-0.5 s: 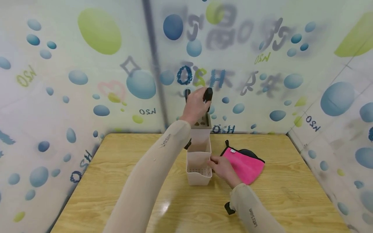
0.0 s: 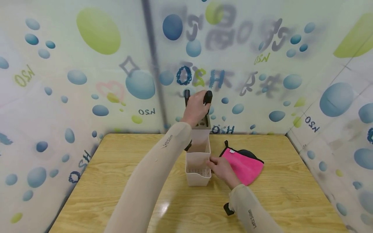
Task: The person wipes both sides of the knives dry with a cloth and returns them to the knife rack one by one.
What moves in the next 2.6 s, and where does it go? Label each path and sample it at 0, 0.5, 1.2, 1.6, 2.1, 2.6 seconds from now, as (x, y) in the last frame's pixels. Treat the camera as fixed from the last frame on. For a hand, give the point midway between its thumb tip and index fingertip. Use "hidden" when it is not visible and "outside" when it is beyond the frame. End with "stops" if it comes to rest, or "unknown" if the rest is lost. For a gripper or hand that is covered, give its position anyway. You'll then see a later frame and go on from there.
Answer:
left hand: (207, 100) (207, 101) (206, 103) (205, 102) (207, 103) (206, 112)

